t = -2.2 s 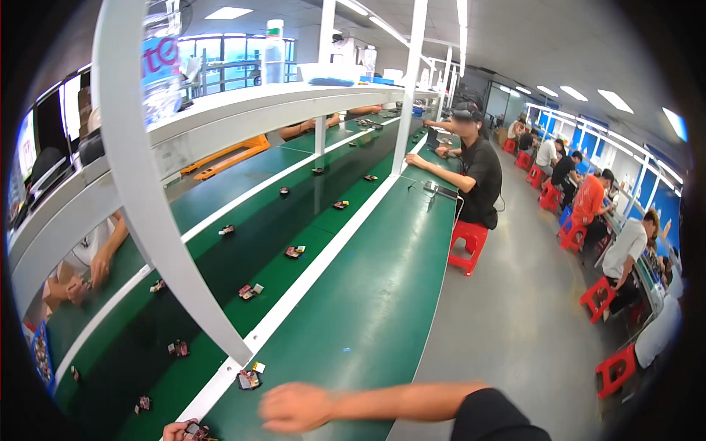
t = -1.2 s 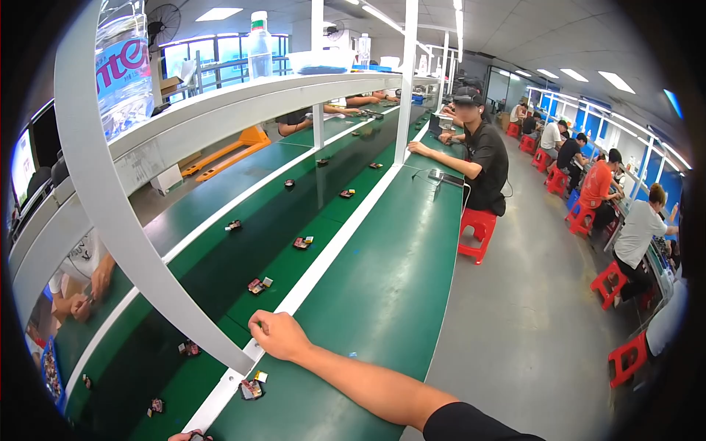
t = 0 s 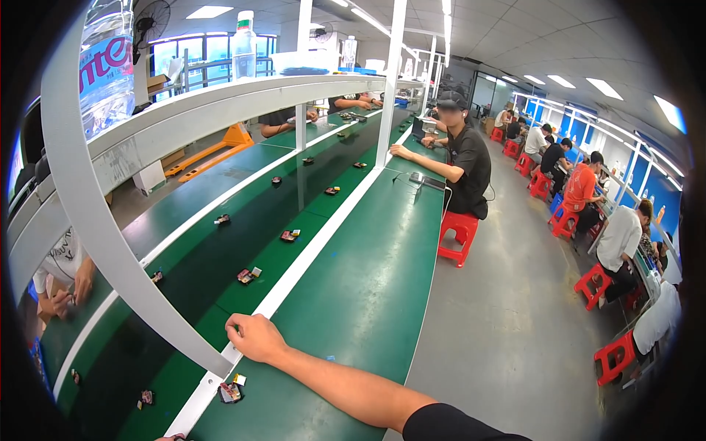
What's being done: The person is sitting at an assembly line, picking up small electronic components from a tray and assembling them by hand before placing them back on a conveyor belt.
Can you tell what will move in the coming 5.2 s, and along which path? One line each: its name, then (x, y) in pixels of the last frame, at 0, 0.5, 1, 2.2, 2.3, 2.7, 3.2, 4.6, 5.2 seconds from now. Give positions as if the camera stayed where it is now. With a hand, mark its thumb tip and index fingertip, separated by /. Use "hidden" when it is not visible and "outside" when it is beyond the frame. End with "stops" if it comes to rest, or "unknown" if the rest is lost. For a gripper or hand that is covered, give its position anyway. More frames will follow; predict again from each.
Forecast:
right hand: (231, 328)/(231, 328) (231, 330)/(232, 330) (230, 329)/(230, 329) (269, 305)/(276, 305) (252, 326)/(258, 325) (268, 309)/(273, 308) (265, 299)/(272, 296) (264, 312)/(271, 315) (265, 312)/(271, 314)

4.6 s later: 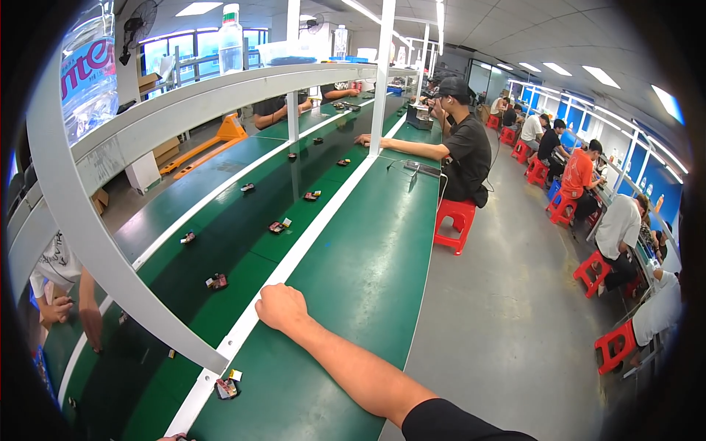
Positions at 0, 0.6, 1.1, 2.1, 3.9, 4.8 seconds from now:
left hand: outside/(173, 438) outside/(174, 438) outside/(176, 436) outside outside outside
right hand: (265, 301)/(272, 305) (265, 301)/(272, 304) (264, 301)/(270, 303) outside outside outside

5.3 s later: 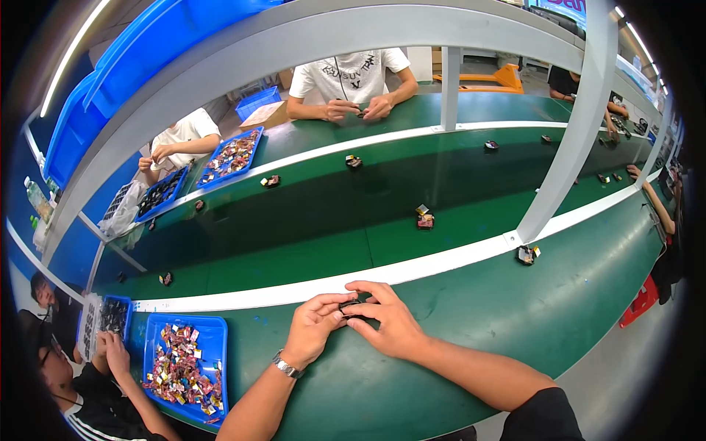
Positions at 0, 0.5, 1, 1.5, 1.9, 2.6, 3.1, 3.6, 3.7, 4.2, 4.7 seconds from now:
black casing with pink circuit board: (351, 308) (349, 308) (351, 308) (350, 309) (350, 309) (339, 236) stops
black casing with pink circuit board: (425, 219) (425, 219) (425, 219) (425, 219) (425, 219) (465, 206) (436, 341) hidden hidden hidden (461, 332)
left hand: (340, 312)/(346, 296) (341, 310)/(347, 293) (344, 310)/(350, 293) (343, 311)/(349, 295) (347, 305)/(347, 294) (307, 259)/(307, 248) (396, 321)/(406, 316) (391, 348)/(393, 349) (387, 354)/(388, 353) (386, 345)/(390, 347) (414, 346)/(421, 343)
right hand: (352, 322)/(346, 311) (353, 322)/(346, 311) (356, 314)/(351, 307) (354, 310)/(353, 305) (356, 313)/(352, 301) (448, 214)/(465, 208) (471, 324)/(475, 303) (590, 196)/(599, 191) (586, 187)/(598, 181) (573, 175)/(575, 170) (564, 186)/(574, 182)

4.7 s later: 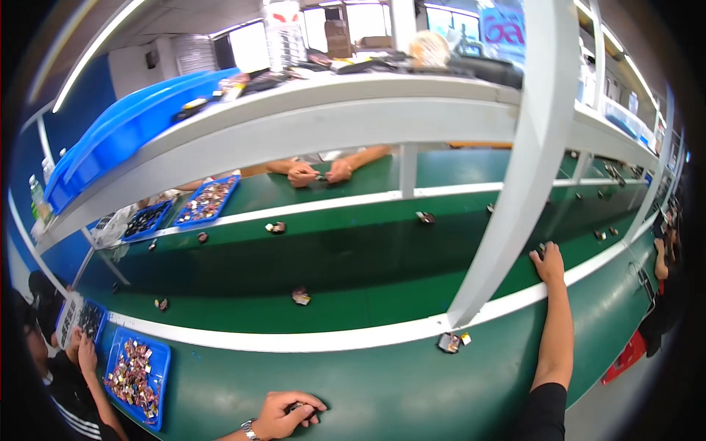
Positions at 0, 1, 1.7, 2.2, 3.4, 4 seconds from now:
black casing with pink circuit board: (300, 297) (300, 297) (326, 293) (333, 291) (313, 311) (313, 311)
black casing with pink circuit board: (300, 411) (277, 345) (287, 367) (286, 350) (276, 361) (276, 361)
black casing with pink circuit board: (542, 249) (264, 413) (257, 414) stops
left hand: (309, 407)/(317, 406) (271, 347)/(276, 342) (281, 366)/(285, 360) (270, 352)/(276, 336) (263, 369)/(267, 351) (262, 366)/(268, 351)
right hand: (534, 255)/(546, 250) (264, 420)/(271, 404) (329, 295)/(338, 282) (339, 289)/(349, 276) (270, 368)/(270, 363) (267, 372)/(265, 367)

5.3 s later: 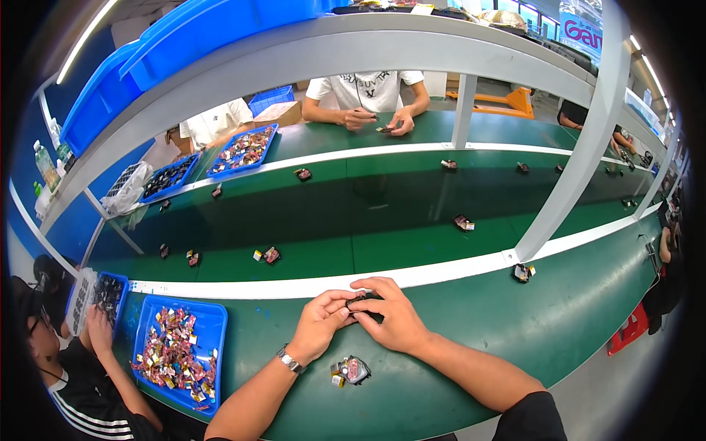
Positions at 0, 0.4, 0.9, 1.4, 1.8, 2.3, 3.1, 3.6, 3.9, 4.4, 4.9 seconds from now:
black casing with pink circuit board: (360, 303) (354, 306) (351, 306) (353, 307) (344, 302) (420, 229) stops
black casing with pink circuit board: (271, 256) (271, 256) (271, 256) (271, 256) (271, 256) (271, 256) (350, 333) (352, 314) (356, 315) stops
right hand: (359, 315)/(353, 307) (362, 310)/(356, 302) (360, 312)/(355, 303) (361, 309)/(358, 306) (353, 311)/(351, 294) (356, 248)/(369, 223) (374, 331)/(363, 294) (370, 312)/(363, 303) (373, 318)/(369, 310) (367, 318)/(365, 312) (364, 322)/(362, 314)

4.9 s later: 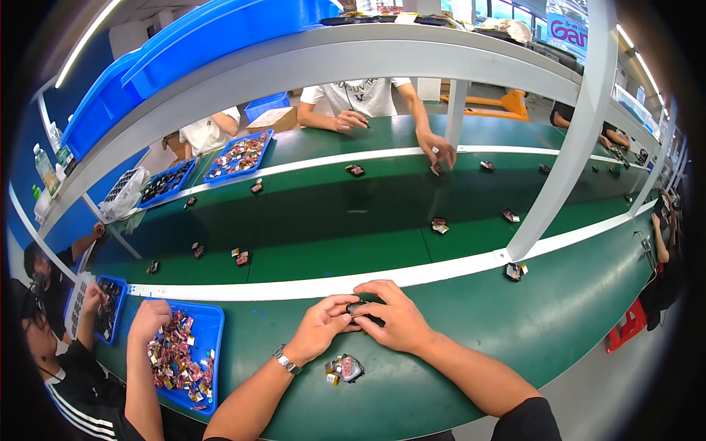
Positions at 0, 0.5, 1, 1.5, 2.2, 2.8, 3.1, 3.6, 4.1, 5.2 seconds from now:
black casing with pink circuit board: (349, 368) (349, 368) (349, 368) (349, 368) (349, 368) (349, 368) (349, 368) (344, 364) (354, 322) (355, 313)
black casing with pink circuit board: (357, 311) (359, 310) (355, 308) (350, 308) (353, 311) (388, 236) (388, 242) stops
left hand: (349, 317)/(358, 299) (344, 313)/(354, 299) (341, 308)/(350, 295) (344, 308)/(352, 295) (345, 310)/(354, 298) (336, 298)/(339, 285) (333, 301)/(338, 292) (342, 299)/(350, 292) (343, 308)/(360, 308) (345, 319)/(353, 303)
right hand: (360, 321)/(359, 313) (358, 320)/(353, 312) (356, 319)/(352, 308) (358, 316)/(354, 307) (358, 313)/(357, 306) (384, 242)/(390, 222) (358, 314)/(370, 292) (351, 375)/(347, 346) (366, 331)/(349, 298) (358, 320)/(355, 315)

